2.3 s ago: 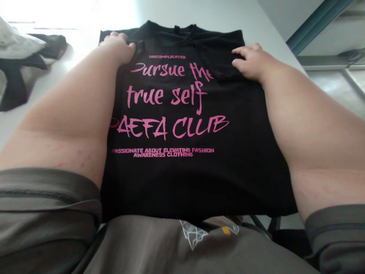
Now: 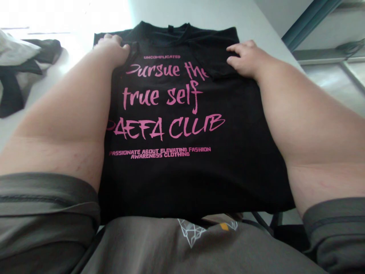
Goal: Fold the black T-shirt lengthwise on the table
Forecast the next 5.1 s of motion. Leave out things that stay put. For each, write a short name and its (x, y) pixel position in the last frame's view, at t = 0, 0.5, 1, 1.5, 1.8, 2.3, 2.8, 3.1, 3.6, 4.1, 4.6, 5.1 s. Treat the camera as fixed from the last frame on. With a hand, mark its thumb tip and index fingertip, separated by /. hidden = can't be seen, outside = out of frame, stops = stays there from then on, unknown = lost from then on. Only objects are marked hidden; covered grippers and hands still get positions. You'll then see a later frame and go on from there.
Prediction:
left hand: (128, 44)/(119, 40) (123, 39)/(99, 38) (107, 48)/(84, 36) (93, 30)/(71, 14) (116, 35)/(88, 12) (136, 44)/(117, 44) (146, 48)/(132, 48) (144, 50)/(134, 43) (150, 43)/(139, 42) (135, 24)/(119, 48) (143, 24)/(127, 61) (148, 40)/(127, 34)
right hand: (228, 63)/(227, 48) (226, 62)/(226, 49) (227, 62)/(226, 49) (233, 56)/(229, 50) (241, 48)/(237, 44) (219, 65)/(224, 53) (203, 73)/(202, 58) (203, 72)/(202, 59) stops

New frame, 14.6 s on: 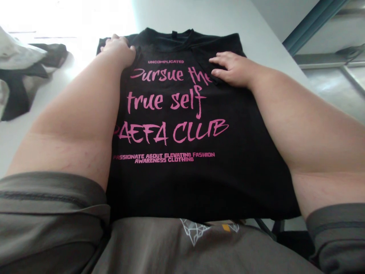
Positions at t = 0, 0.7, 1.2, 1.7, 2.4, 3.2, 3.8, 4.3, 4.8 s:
left hand: (135, 46)/(125, 44) (136, 46)/(125, 44) (135, 46)/(122, 43) (137, 42)/(122, 42) (138, 44)/(121, 44) (130, 48)/(113, 43) (113, 58)/(91, 45) (103, 75)/(97, 65) (104, 66)/(102, 58)

